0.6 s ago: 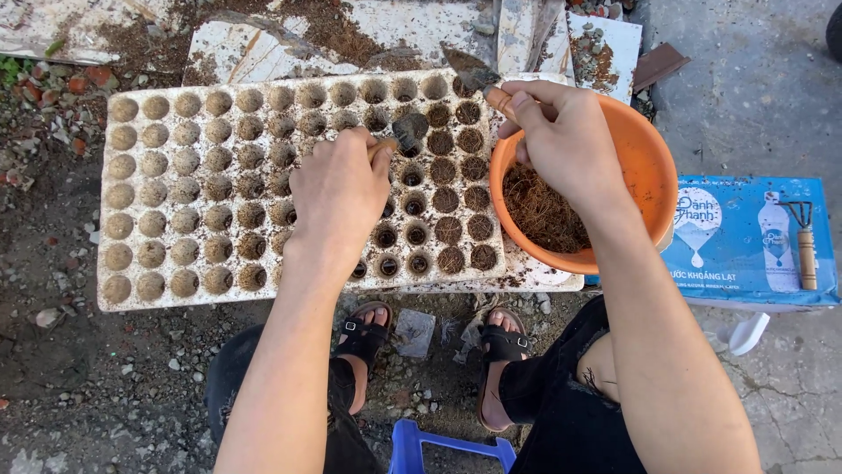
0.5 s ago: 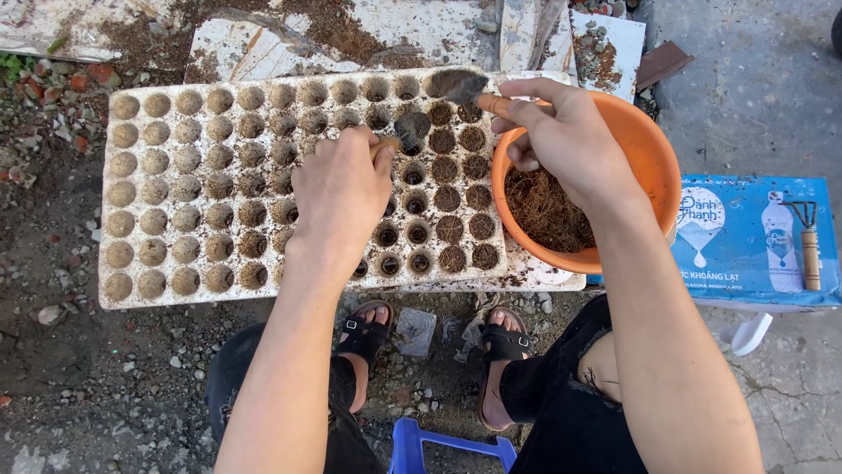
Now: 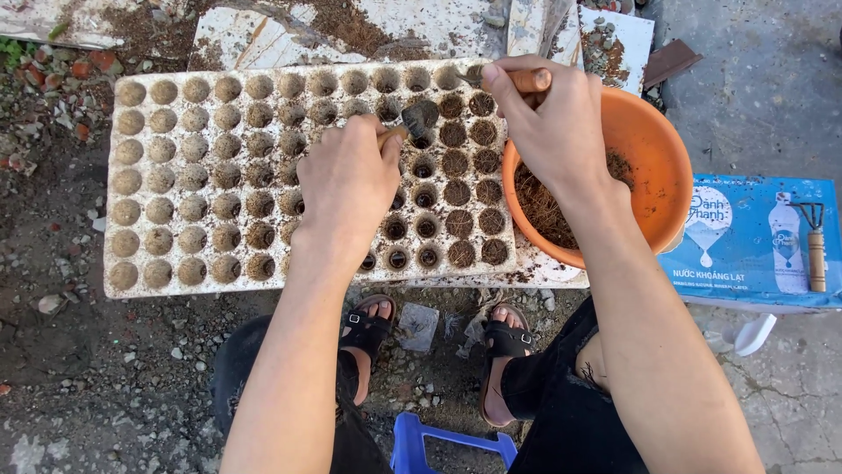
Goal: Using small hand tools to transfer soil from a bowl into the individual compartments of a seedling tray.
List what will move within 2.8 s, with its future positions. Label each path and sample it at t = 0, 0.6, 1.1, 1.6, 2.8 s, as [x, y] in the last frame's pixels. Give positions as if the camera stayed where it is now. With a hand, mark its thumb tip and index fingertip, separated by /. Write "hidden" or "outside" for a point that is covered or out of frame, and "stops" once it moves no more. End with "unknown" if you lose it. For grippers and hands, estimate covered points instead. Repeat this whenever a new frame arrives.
pointed mini trowel with wooden handle: [500, 79] [496, 87] [486, 103] [495, 84] [491, 91]
rounded mini shovel with wooden handle: [405, 130] [374, 135] [384, 132] [387, 136] [386, 139]
left hand: [398, 148]/[390, 152] [369, 148]/[360, 164] [377, 150]/[367, 156] [379, 152]/[372, 156] [382, 154]/[372, 161]
right hand: [491, 72]/[486, 81] [485, 59]/[480, 103] [480, 91]/[478, 125] [504, 60]/[510, 103] [493, 58]/[487, 108]

